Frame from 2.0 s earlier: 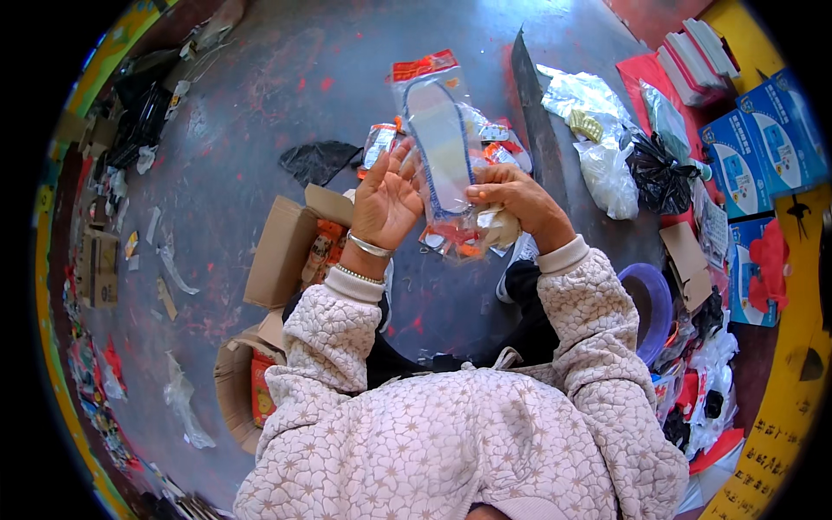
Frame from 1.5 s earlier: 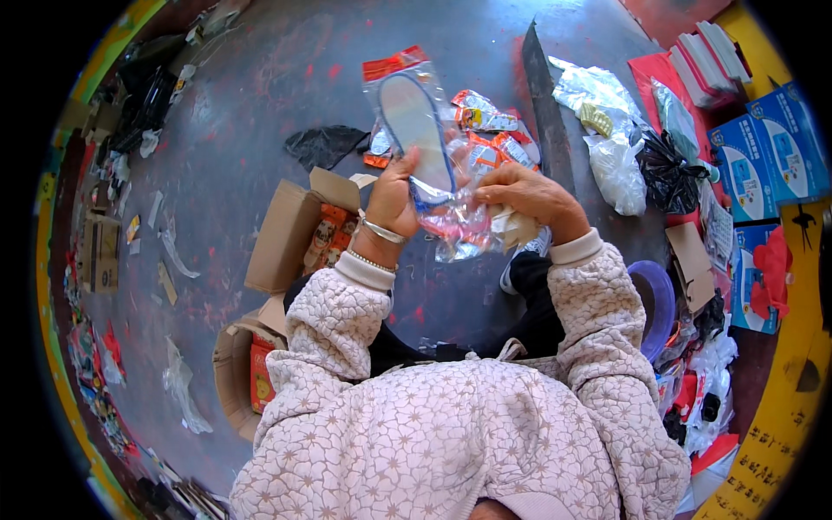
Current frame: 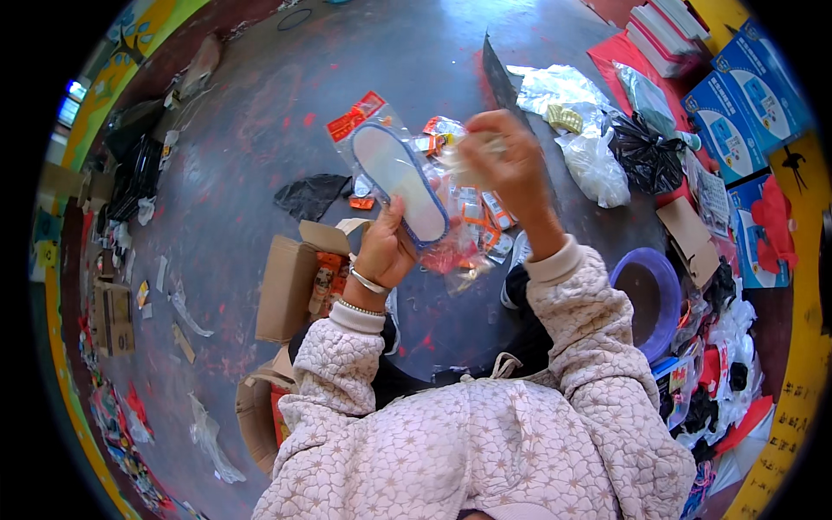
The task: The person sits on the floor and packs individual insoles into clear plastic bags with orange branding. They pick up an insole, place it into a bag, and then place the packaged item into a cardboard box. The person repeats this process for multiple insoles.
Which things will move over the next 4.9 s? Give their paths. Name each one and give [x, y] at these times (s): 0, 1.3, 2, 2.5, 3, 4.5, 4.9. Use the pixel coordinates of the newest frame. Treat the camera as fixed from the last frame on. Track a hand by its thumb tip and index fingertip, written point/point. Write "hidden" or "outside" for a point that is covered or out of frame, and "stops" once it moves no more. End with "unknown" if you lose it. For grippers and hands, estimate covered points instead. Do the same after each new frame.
blue-edged insole in clear plastic bag: [400, 182] [453, 239] [472, 219] [469, 229] [411, 192] [355, 181] [336, 180]
small beige cloth: [471, 156] [497, 212] [515, 192] [557, 148] [439, 251] [486, 185] [494, 179]
left hand: [390, 191]/[419, 181] [435, 246]/[473, 234] [465, 265]/[476, 240] [455, 267]/[452, 213] [411, 224]/[408, 186] [384, 200]/[379, 180] [373, 195]/[367, 174]
right hand: [462, 147]/[464, 146] [488, 167]/[449, 138] [500, 149]/[501, 148] [560, 115]/[559, 120] [432, 246]/[437, 239] [480, 155]/[478, 159] [492, 154]/[493, 154]

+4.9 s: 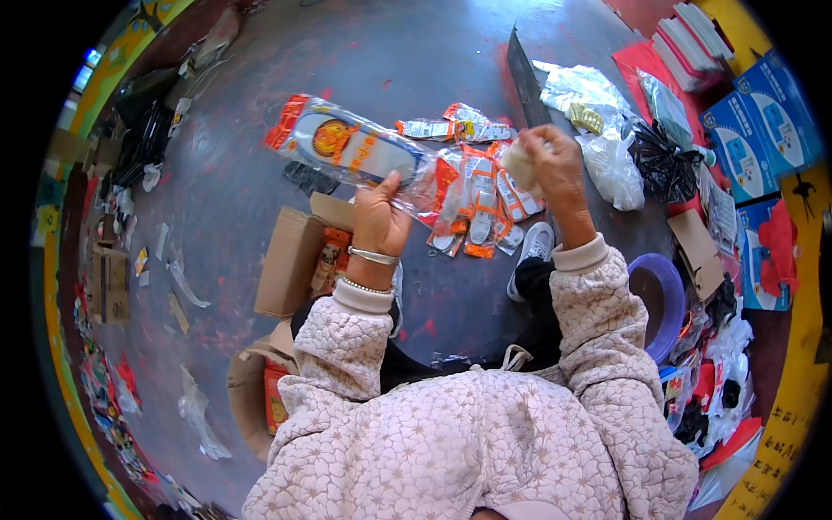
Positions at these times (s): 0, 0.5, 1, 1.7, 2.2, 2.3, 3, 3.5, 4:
blue-edged insole in clear plastic bag: [358, 149] [351, 151] [446, 173] [476, 235] [437, 225] [430, 218] [428, 223] [446, 240] [444, 232]
small beige cloth: [520, 165] [507, 179] [534, 162] [525, 202] [517, 203] [513, 204] [519, 187] [541, 144] [517, 167]
left hand: [395, 169]/[390, 147] [375, 163]/[380, 148] [452, 220]/[455, 178] [423, 199]/[471, 201] [445, 217]/[452, 186] [434, 214]/[446, 177] [441, 214]/[444, 173] [456, 245]/[450, 180] [452, 233]/[453, 181]
right hand: [521, 139]/[521, 140] [497, 179]/[504, 171] [536, 124]/[528, 129] [499, 151]/[493, 157] [492, 144]/[498, 168] [484, 155]/[495, 174] [518, 126]/[512, 145] [547, 118]/[543, 118] [524, 133]/[524, 137]

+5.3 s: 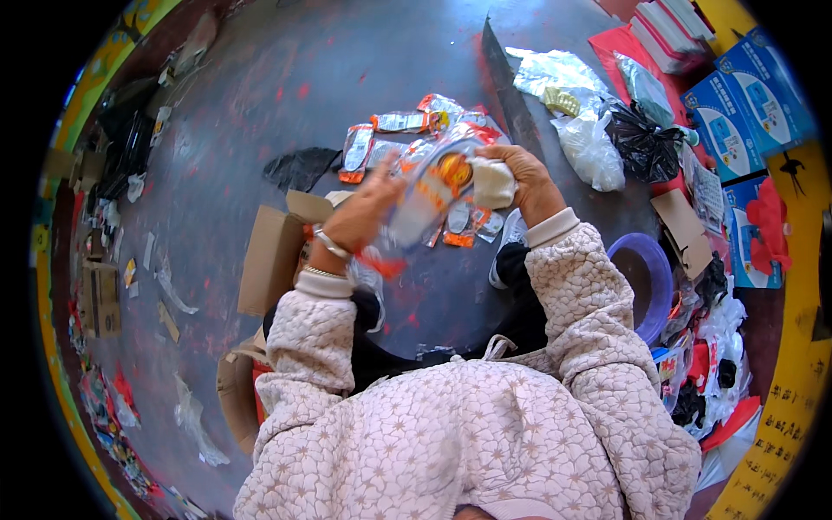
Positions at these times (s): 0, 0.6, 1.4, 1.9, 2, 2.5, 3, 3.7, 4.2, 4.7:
blue-edged insole in clear plastic bag: [432, 195] [353, 157] [421, 208] [412, 222] [414, 228] [418, 244] [417, 228] [414, 217] [408, 227] [423, 231]
small beige cloth: [491, 183] [425, 227] [479, 175] [473, 187] [485, 174] [417, 196] [489, 144] [478, 165] [491, 141] [466, 179]
left hand: [387, 190]/[386, 155] [350, 155]/[364, 143] [425, 217]/[436, 197] [421, 203]/[434, 197] [427, 208]/[437, 193] [432, 217]/[426, 179] [418, 201]/[413, 166] [415, 201]/[417, 168] [413, 204]/[425, 179] [430, 226]/[439, 201]
right hand: [474, 147]/[472, 151] [424, 175]/[416, 182] [465, 122]/[460, 142] [449, 137]/[446, 148] [466, 124]/[463, 135] [419, 169]/[423, 165] [489, 104]/[489, 108] [475, 115]/[469, 135] [507, 94]/[482, 101] [457, 130]/[449, 126]

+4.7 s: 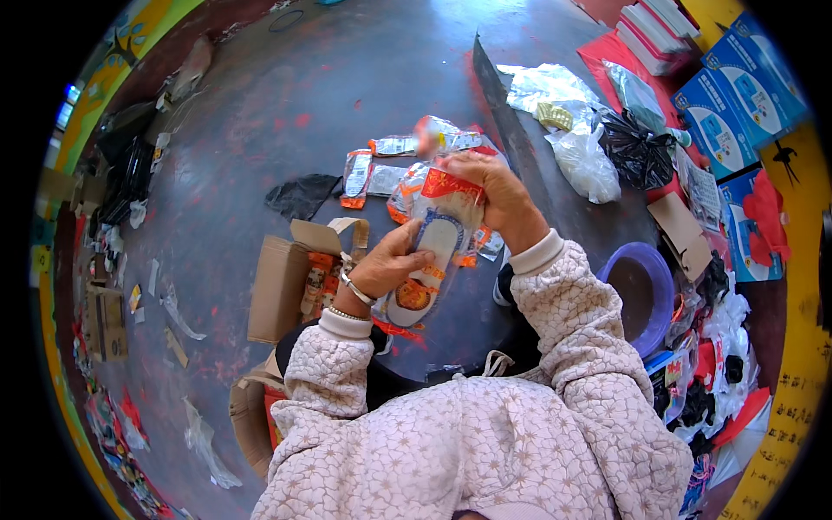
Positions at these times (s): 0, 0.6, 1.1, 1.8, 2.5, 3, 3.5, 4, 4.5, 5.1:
blue-edged insole in clear plastic bag: [426, 260] [401, 254] [384, 262] [386, 263] [426, 239] [417, 263] [418, 272] [421, 275] [423, 282] [422, 281]
small beige cloth: [465, 208] [454, 162] [524, 159] [454, 223] [488, 211] [470, 234] [472, 209] [467, 210] [458, 206] hidden
left hand: [433, 256]/[440, 229] [399, 220]/[434, 205] [375, 255]/[414, 257] [380, 244]/[427, 241] [399, 225]/[429, 213] [415, 208]/[425, 202] [397, 199]/[417, 196] [404, 203]/[422, 202] [408, 208]/[429, 208] [405, 209]/[427, 209]
right hand: [454, 161]/[446, 157] [442, 150]/[444, 138] [536, 115]/[517, 123] [425, 186]/[423, 199] [459, 174]/[455, 175] [431, 201]/[430, 204] [450, 164]/[452, 174] [445, 177]/[453, 170] [454, 165]/[458, 165] [447, 173]/[451, 174]

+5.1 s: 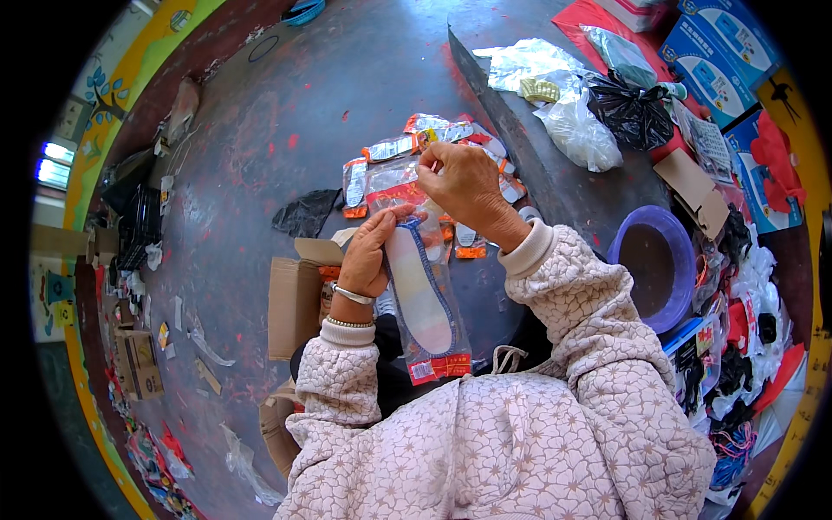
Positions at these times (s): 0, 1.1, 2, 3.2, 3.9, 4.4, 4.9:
blue-edged insole in clear plastic bag: [417, 279] [416, 290] [409, 278] [348, 265] [411, 279] [419, 270] [422, 282]
small beige cloth: hidden [448, 205] [504, 228] [488, 248] [451, 225] [453, 221] [419, 183]
left hand: [390, 210]/[413, 206] [403, 214]/[424, 212] [376, 208]/[396, 204] [293, 203]/[314, 188] [376, 208]/[404, 207] [375, 200]/[411, 199] [387, 204]/[412, 194]
right hand: [424, 167]/[429, 167] [422, 183]/[428, 173] [464, 210]/[467, 206] [444, 242]/[451, 241] [402, 190]/[409, 193] [417, 183]/[422, 185] [393, 186]/[394, 176]

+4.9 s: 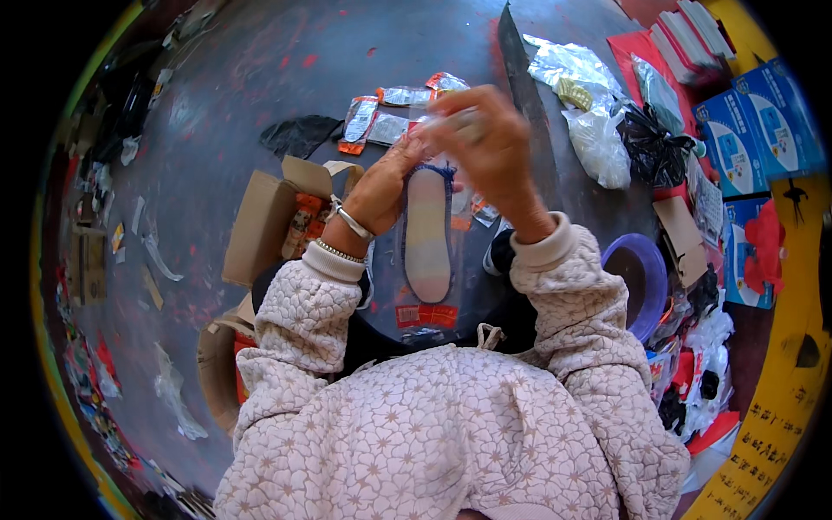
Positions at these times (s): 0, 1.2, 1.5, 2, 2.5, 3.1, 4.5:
blue-edged insole in clear plastic bag: [428, 231] [432, 213] [427, 196] [424, 172] [435, 175] [430, 171] [425, 177]
small beige cloth: [468, 127] [490, 178] [484, 178] [485, 166] [484, 168] [485, 169] [467, 175]
left hand: [413, 140]/[439, 140] [407, 118]/[430, 117] [418, 124]/[437, 122] [405, 116]/[409, 118] [395, 115]/[402, 106] [372, 112]/[390, 111] [405, 113]/[376, 75]
right hand: [440, 121]/[444, 112] [458, 127]/[457, 137] [452, 134]/[447, 135] [458, 126]/[448, 125] [461, 118]/[446, 109] [483, 131]/[463, 125] [443, 119]/[442, 130]

